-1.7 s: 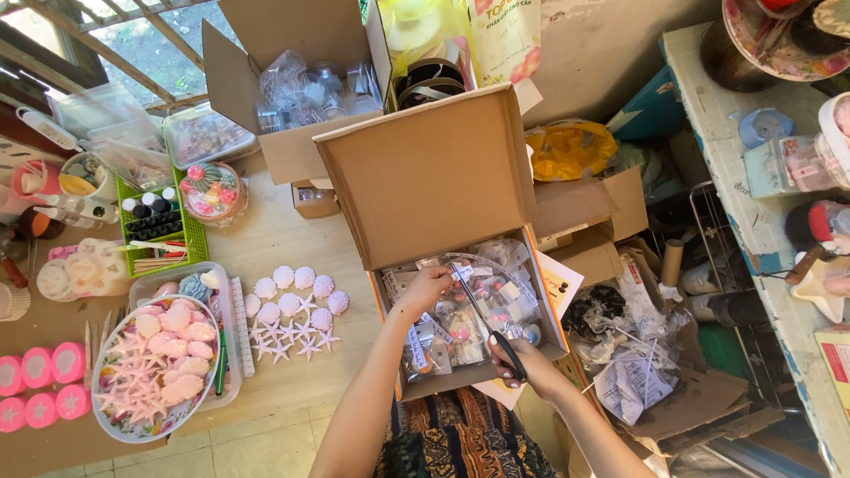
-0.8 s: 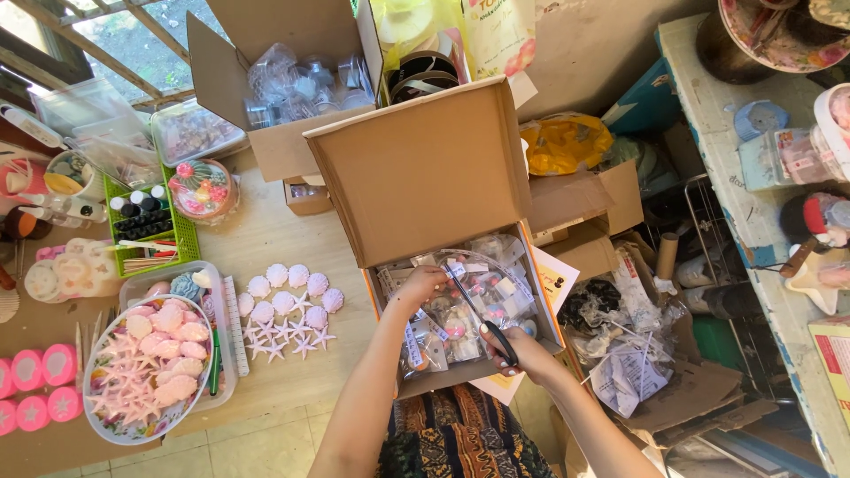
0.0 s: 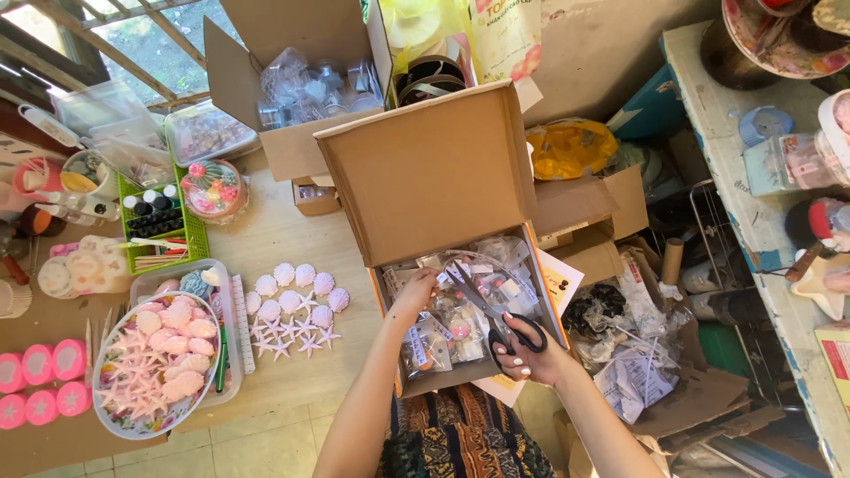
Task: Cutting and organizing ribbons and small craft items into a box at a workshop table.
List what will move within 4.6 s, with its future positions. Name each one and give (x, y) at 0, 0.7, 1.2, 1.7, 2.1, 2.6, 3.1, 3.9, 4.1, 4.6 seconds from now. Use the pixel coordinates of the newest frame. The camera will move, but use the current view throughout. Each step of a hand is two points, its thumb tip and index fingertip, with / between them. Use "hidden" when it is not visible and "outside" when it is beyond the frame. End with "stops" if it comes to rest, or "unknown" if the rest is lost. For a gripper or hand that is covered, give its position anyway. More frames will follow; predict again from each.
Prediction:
black-handled scissors: (494, 321) (493, 318) (509, 295) (513, 295) (501, 336) (491, 331) (493, 329) (490, 325) (490, 324) (530, 348)
short white printed label strip: (442, 278) (446, 277) (476, 302) (474, 290) (457, 275) (458, 273) (459, 275) (457, 275) (456, 274) hidden
left hand: (435, 279)/(443, 278) (439, 282)/(444, 274) (469, 307)/(473, 301) (460, 295)/(467, 295) (451, 277)/(457, 279) (450, 276)/(453, 277) (452, 277)/(454, 278) (451, 275)/(455, 278) (450, 275)/(453, 279) (457, 269)/(462, 260)
right hand: (508, 315)/(507, 352) (504, 319)/(507, 350) (486, 306)/(498, 301) (494, 301)/(504, 303) (499, 345)/(509, 365) (496, 345)/(505, 366) (499, 340)/(504, 363) (493, 335)/(502, 358) (492, 336)/(502, 358) (523, 354)/(530, 375)

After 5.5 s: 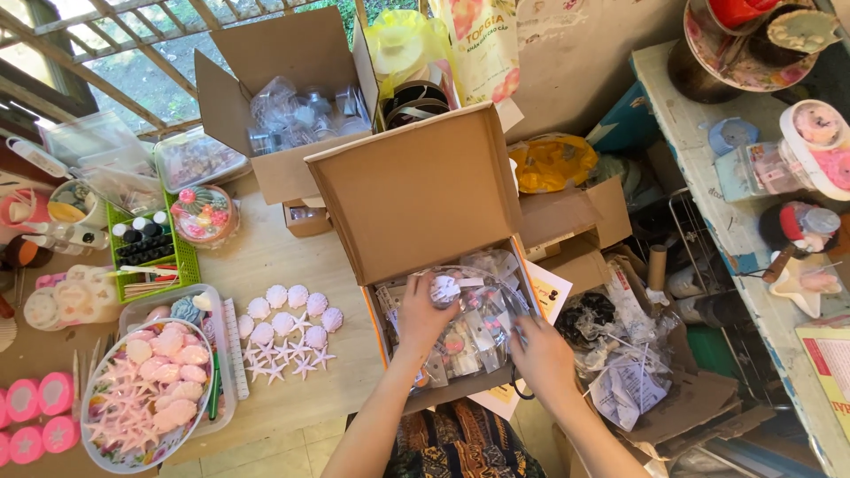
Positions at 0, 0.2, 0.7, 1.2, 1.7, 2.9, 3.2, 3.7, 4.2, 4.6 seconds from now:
black-handled scissors: (517, 348) (512, 374) stops
small clear lidded cup of cut labels: (445, 289) (412, 314) (383, 339) (416, 316) (426, 326) (420, 344) (415, 343) (417, 344) (417, 342) (426, 344)
long white printed label strip: (467, 281) (452, 282) (447, 287) (515, 287) stops
left hand: (456, 303)/(431, 274) (429, 325)/(401, 299) (403, 348)/(366, 325) (437, 329)/(403, 296) (446, 343)/(416, 302) (437, 360)/(421, 315) (433, 357)/(414, 312) (437, 358)/(417, 315) (435, 358)/(419, 311) (443, 363)/(427, 317)
right hand: (513, 335)/(518, 324) (484, 288)/(481, 281) (473, 284)/(475, 286) (473, 326)/(477, 314) (422, 361)/(431, 323) (422, 346)/(425, 326) (429, 345)/(433, 326) (427, 345)/(428, 333) (428, 360)/(427, 343) (434, 352)/(434, 343)

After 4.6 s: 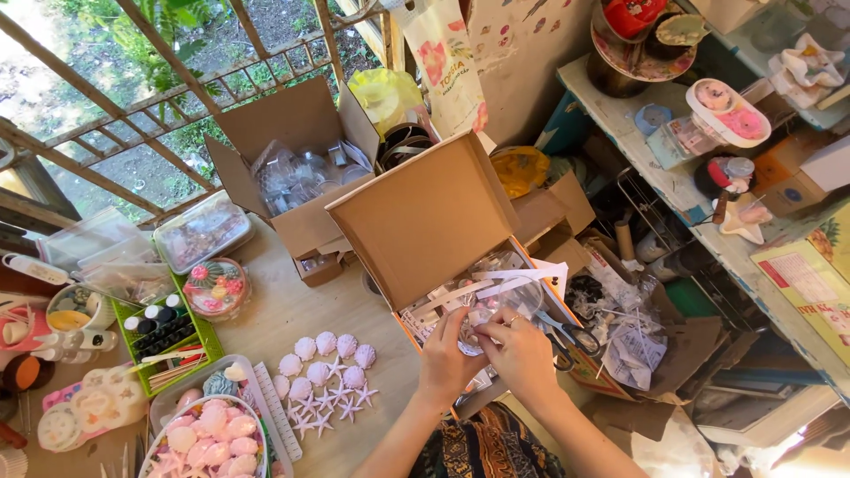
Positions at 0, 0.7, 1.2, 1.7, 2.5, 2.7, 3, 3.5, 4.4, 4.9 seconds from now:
small clear lidded cup of cut labels: (471, 332) (471, 336) (440, 316) (462, 322) (463, 318) (463, 317) (464, 318) (459, 324) stops
long white printed label strip: (519, 280) (519, 280) (519, 280) (519, 280) (519, 280) (519, 280) (516, 272) (554, 256) (490, 333) (503, 356)
left hand: (489, 346)/(465, 308) (487, 349)/(464, 311) (454, 321)/(424, 298) (474, 330)/(456, 311) (449, 315)/(447, 307) (451, 319)/(444, 308) (448, 325)/(444, 313) (395, 335)/(397, 323) (487, 315)/(497, 310) (508, 348)/(519, 350)
right hand: (480, 337)/(478, 330) (482, 339)/(478, 331) (550, 325)/(554, 326) (558, 353)/(565, 340) (577, 369)/(588, 353) (584, 348)/(589, 337) (538, 284)/(536, 259) (583, 269)/(584, 265) (509, 367)/(503, 354) (532, 308)/(534, 277)

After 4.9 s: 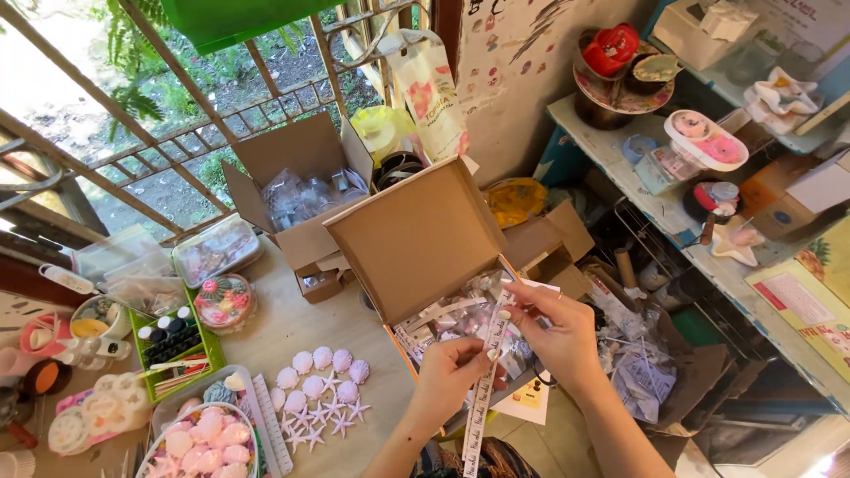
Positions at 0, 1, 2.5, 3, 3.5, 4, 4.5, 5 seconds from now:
black-handled scissors: hidden hidden hidden hidden (546, 347) (570, 361) (498, 381) (485, 371)
long white printed label strip: (487, 365) (472, 385) (461, 400) (463, 360) (426, 335) (428, 344) (437, 356) (438, 356)
left hand: (487, 353)/(499, 356) (481, 332)/(499, 339) (489, 349)/(500, 357) (485, 338)/(489, 341) (426, 334)/(425, 333) (423, 344)/(427, 347) (438, 345)/(443, 351) (438, 345)/(443, 350)
right hand: (507, 313)/(508, 282) (504, 320)/(504, 306) (512, 340)/(507, 329) (509, 329)/(507, 322) (554, 370)/(564, 357) (592, 383)/(592, 382) (507, 392)/(511, 416) (493, 379)/(505, 407)

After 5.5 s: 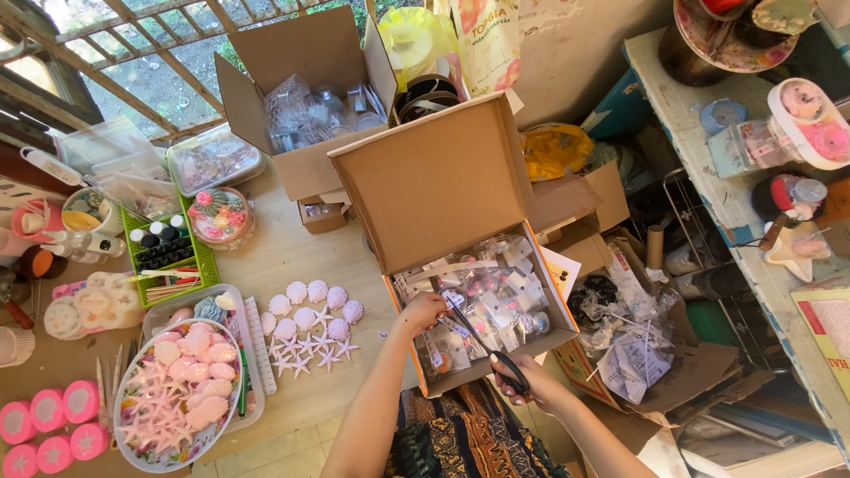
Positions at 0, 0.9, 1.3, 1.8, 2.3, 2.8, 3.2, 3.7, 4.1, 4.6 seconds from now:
black-handled scissors: (487, 351) (485, 350) (485, 351) (488, 350) (496, 246) (547, 239) (538, 231) (557, 254) (532, 280) (534, 265)
long white printed label strip: (442, 312) (443, 312) (445, 313) (442, 317) (422, 328) (443, 324) (450, 322) (466, 304) (496, 300) (499, 297)
left hand: (446, 306)/(448, 311) (448, 307)/(450, 313) (447, 307)/(451, 313) (444, 304)/(448, 310) (410, 312)/(418, 319) (428, 319)/(434, 325) (439, 313)/(445, 316) (462, 309)/(463, 290) (487, 307)/(482, 273) (490, 300)/(490, 271)
right hand: (495, 358)/(504, 385) (490, 359)/(505, 384) (490, 357)/(503, 383) (493, 359)/(507, 383) (491, 276)/(503, 272) (527, 266)/(538, 262) (531, 257)/(543, 251) (538, 276)/(552, 279) (513, 300)/(522, 291) (513, 292)/(521, 281)

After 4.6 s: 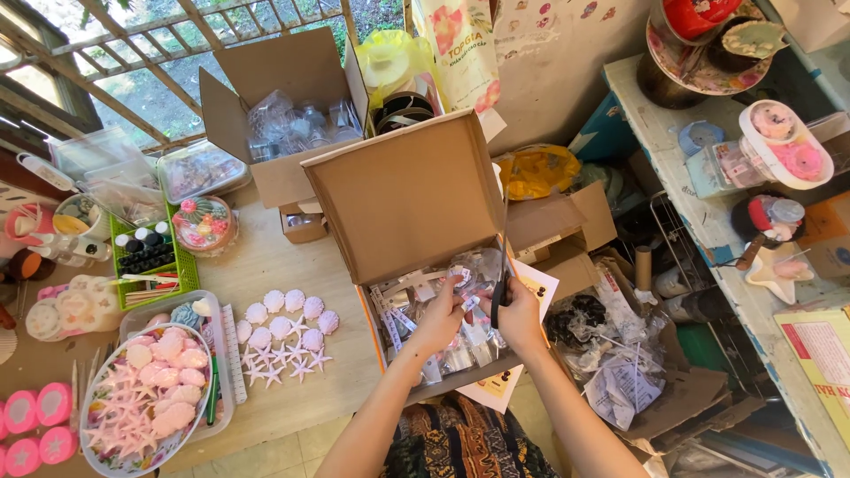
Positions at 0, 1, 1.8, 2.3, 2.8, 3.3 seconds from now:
black-handled scissors: (503, 274) (499, 339) (494, 330) (494, 331) (538, 336) (522, 331)
long white printed label strip: (469, 304) (462, 281) (463, 284) (463, 283) (416, 279) (416, 286)
left hand: (460, 307)/(462, 279) (454, 287)/(455, 289) (456, 289)/(456, 297) (458, 288)/(458, 296) (414, 290)/(419, 291) (415, 294)/(419, 295)
right hand: (482, 300)/(490, 289) (498, 348)/(509, 374) (496, 342)/(507, 365) (494, 341)/(507, 364) (535, 351)/(550, 358) (509, 361)/(534, 360)

